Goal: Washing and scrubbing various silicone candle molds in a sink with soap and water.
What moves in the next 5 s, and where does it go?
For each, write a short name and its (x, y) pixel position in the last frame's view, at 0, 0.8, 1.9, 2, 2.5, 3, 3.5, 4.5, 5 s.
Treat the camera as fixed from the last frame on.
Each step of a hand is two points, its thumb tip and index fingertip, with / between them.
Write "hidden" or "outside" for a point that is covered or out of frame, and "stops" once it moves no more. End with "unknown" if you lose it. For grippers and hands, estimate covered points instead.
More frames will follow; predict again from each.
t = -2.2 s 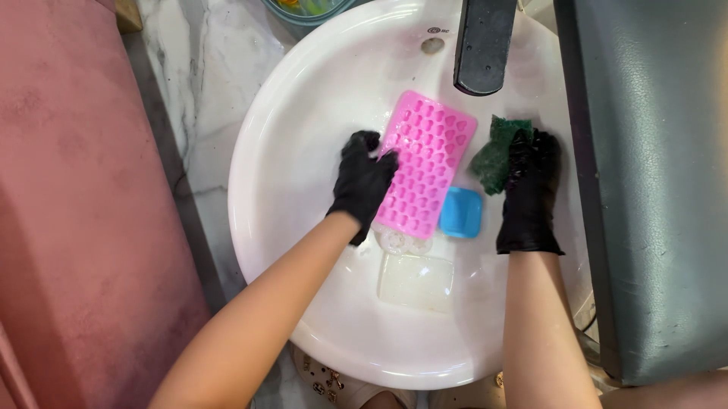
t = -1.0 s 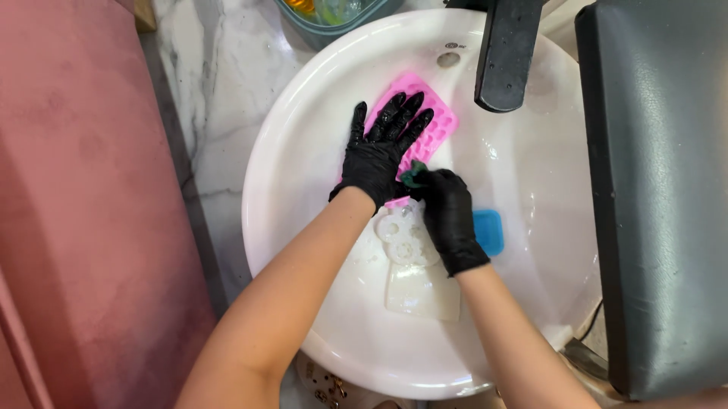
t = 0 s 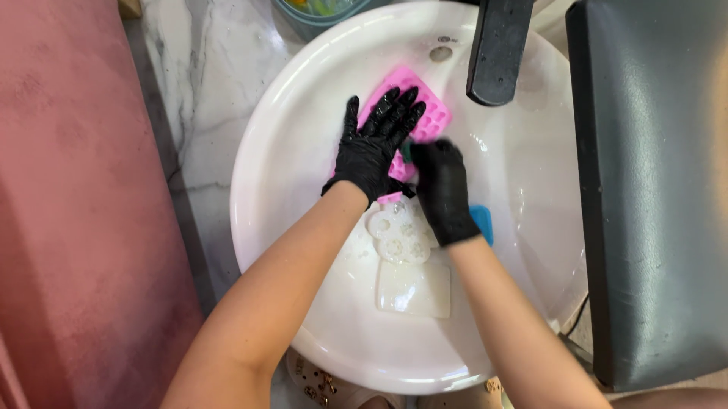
pink heart-pattern silicone mold: (396, 132) (375, 157) (390, 150) (387, 149) (395, 147) (392, 150) (406, 156) (446, 133) (446, 133)
green scouring pad: (408, 151) (417, 128) (407, 137) (439, 122) (372, 187) (409, 181) (433, 135) (505, 127) (444, 86)
left hand: (410, 203)/(420, 107) (394, 197)/(386, 125) (373, 223)/(368, 180) (373, 224)/(372, 178) (366, 216)/(374, 178) (373, 222)/(381, 189) (375, 222)/(387, 187) (501, 116)/(496, 104) (444, 66)/(445, 59)
right hand: (417, 156)/(411, 148) (419, 148)/(408, 135) (417, 135)/(412, 138) (451, 114)/(441, 113) (403, 166)/(399, 163) (416, 179)/(418, 183) (446, 124)/(451, 116) outside outside

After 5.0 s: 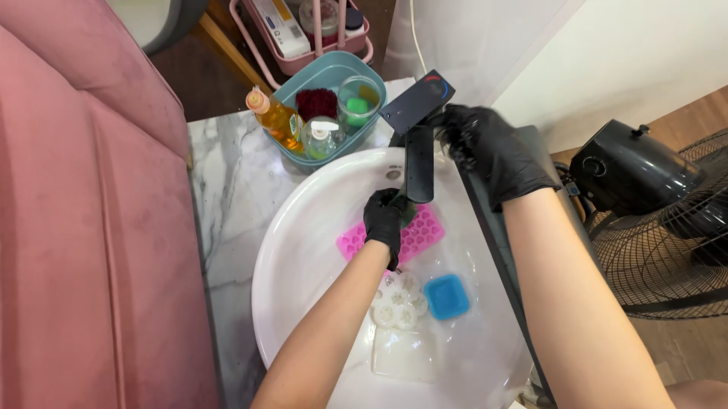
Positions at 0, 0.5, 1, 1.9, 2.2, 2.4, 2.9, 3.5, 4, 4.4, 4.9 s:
green scouring pad: (404, 209) (409, 214) (403, 215) (394, 219) (385, 214) (384, 208) (410, 230) (433, 237) (410, 217) (418, 228) (419, 221)
black faucet handle: (416, 101) (428, 89) (430, 97) (465, 96) stops
left hand: (401, 197)/(401, 193) (406, 198)/(409, 196) (403, 204)/(404, 201) (404, 199)/(404, 199) (392, 199)/(387, 195) (385, 197)/(381, 192) (413, 207)/(412, 214) (429, 210)/(432, 210) (390, 196)/(393, 200) (423, 215)/(421, 214) (411, 221)/(409, 212)
right hand: (455, 116)/(439, 123) (448, 144)/(425, 142) (425, 120)/(432, 84) (414, 226)/(403, 226) (402, 205)/(391, 206) (393, 204)/(390, 198) (404, 239)/(410, 222) (429, 241)/(433, 235) (419, 213)/(403, 196) (434, 235)/(440, 220) (422, 213)/(404, 212)

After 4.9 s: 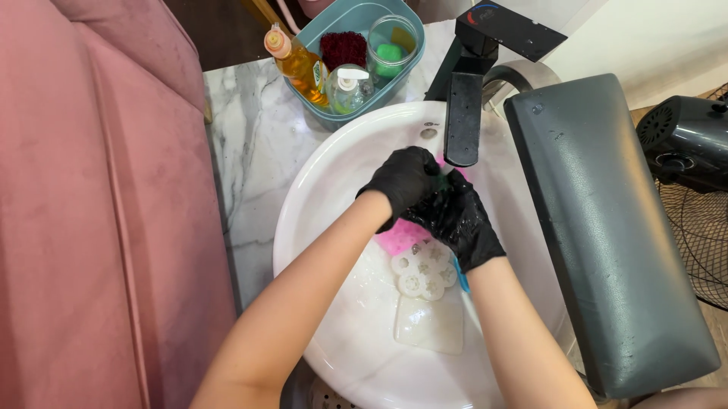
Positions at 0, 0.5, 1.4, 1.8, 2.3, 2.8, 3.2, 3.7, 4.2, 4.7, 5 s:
pink heart-pattern silicone mold: (404, 233) (404, 233) (404, 233) (404, 233) (404, 233) (404, 233) (419, 209) (410, 218) (437, 226) (438, 213) (442, 216)
green scouring pad: (441, 182) (435, 170) (404, 179) (388, 184) (312, 104) (322, 110) stops
left hand: (432, 181)/(431, 172) (417, 155)/(426, 154) (369, 171)/(361, 185) (363, 175)/(354, 185) (363, 169)/(358, 181) (387, 175)/(387, 165) (423, 187)/(416, 171) (399, 186)/(400, 164) (424, 202)/(425, 175) (413, 162)/(410, 150) (416, 160)/(413, 144)
right hand: (446, 173)/(424, 171) (443, 161)/(433, 158) (391, 204)/(390, 207) (400, 159)/(382, 171) (346, 80)/(335, 78) (451, 182)/(442, 173) (440, 173)/(435, 158) (431, 164)/(426, 161) (442, 163)/(438, 165) (463, 153)/(451, 144) (469, 153)/(455, 143)

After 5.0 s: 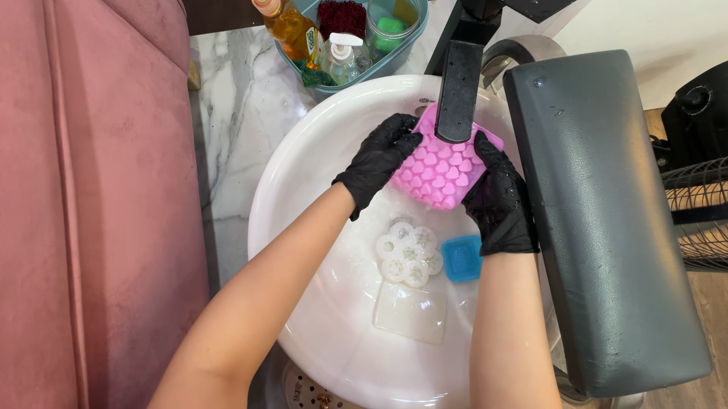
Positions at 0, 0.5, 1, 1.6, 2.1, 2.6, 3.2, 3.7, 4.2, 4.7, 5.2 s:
pink heart-pattern silicone mold: (444, 162) (440, 143) (440, 154) (434, 182) (434, 160) (385, 122) (367, 142) (386, 201) (375, 174) (347, 163) (494, 152)
left hand: (420, 141)/(419, 124) (437, 175)/(414, 119) (440, 175)/(421, 124) (407, 150)/(425, 152) (414, 132)/(433, 139) (351, 96)/(373, 92) (344, 103)/(373, 105) (373, 153)/(389, 149) (352, 142)/(363, 128) (320, 128)/(314, 144) (385, 146)/(408, 116)
right hand: (480, 138)/(466, 127) (473, 119)/(451, 110) (482, 111)/(449, 118) (479, 118)/(452, 129) (480, 110)/(454, 126) (487, 126)/(442, 146) (431, 154)/(388, 187) (414, 174)/(395, 166) (403, 201)/(397, 184) (381, 222)/(380, 204) (545, 145)/(551, 109)

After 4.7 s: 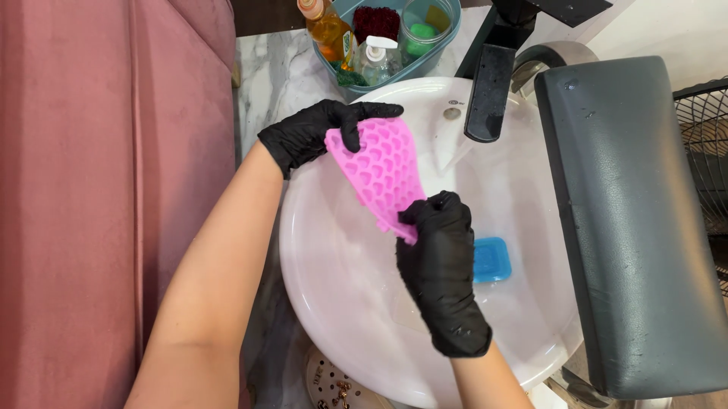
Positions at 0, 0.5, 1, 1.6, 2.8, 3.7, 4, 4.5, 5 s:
pink heart-pattern silicone mold: (381, 173) (536, 170) (611, 139) (621, 116) stops
white flower-shaped silicone mold: (431, 263) (431, 263) (431, 263) (439, 262) (465, 165) (460, 175) (448, 158) (442, 156) (414, 116)
left hand: (354, 137)/(347, 152) (420, 158)/(442, 130) (516, 110)/(495, 96) (446, 262)/(439, 221) (438, 182)/(431, 146) (441, 146)/(458, 153) (423, 134)/(444, 134) (417, 170)/(449, 142) (406, 105)/(407, 92)
right hand: (408, 232)/(408, 214) (587, 166)/(592, 131) (676, 116)/outside (450, 190)/(451, 183) (497, 170)/(496, 164) (485, 159)/(476, 152) (497, 157)/(494, 146) (500, 143)/(498, 133) (460, 256)/(488, 257)

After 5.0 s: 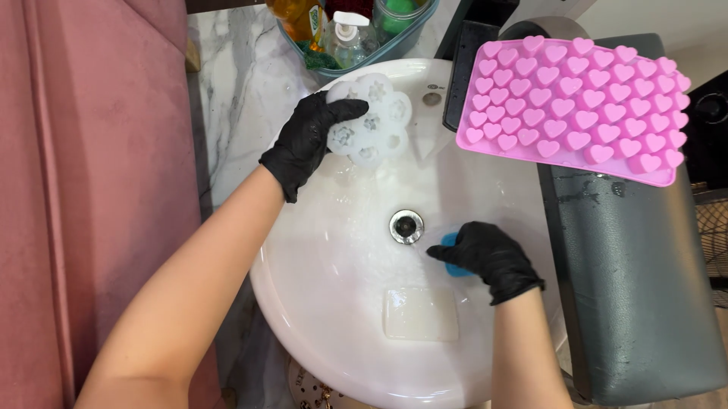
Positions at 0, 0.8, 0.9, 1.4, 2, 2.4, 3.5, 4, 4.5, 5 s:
white flower-shaped silicone mold: (369, 118) (386, 131) (395, 135) (415, 138) (413, 143) (394, 121) (364, 103) (367, 114) (345, 188) (345, 188)
small blue square silicone mold: (457, 254) (393, 222) (393, 222) (393, 222) (393, 222) (393, 222) (432, 159) (412, 178) (383, 171) (364, 101)
left hand: (364, 105)/(367, 90) (388, 130)/(395, 110) (399, 138)/(401, 117) (409, 135)/(411, 122) (416, 147)/(411, 129) (398, 138)/(379, 103) (381, 121)/(356, 89) (372, 127)/(363, 75) (391, 170)/(378, 149) (360, 90)/(344, 107)
right hand: (435, 255)/(462, 254) (430, 169)/(421, 163) (437, 160)/(426, 157) (441, 165)/(441, 158) (437, 167)/(447, 154) (421, 195)/(420, 186) (426, 181)/(429, 169) (426, 187)/(429, 176) (413, 206)/(418, 200) (397, 289)/(391, 258)

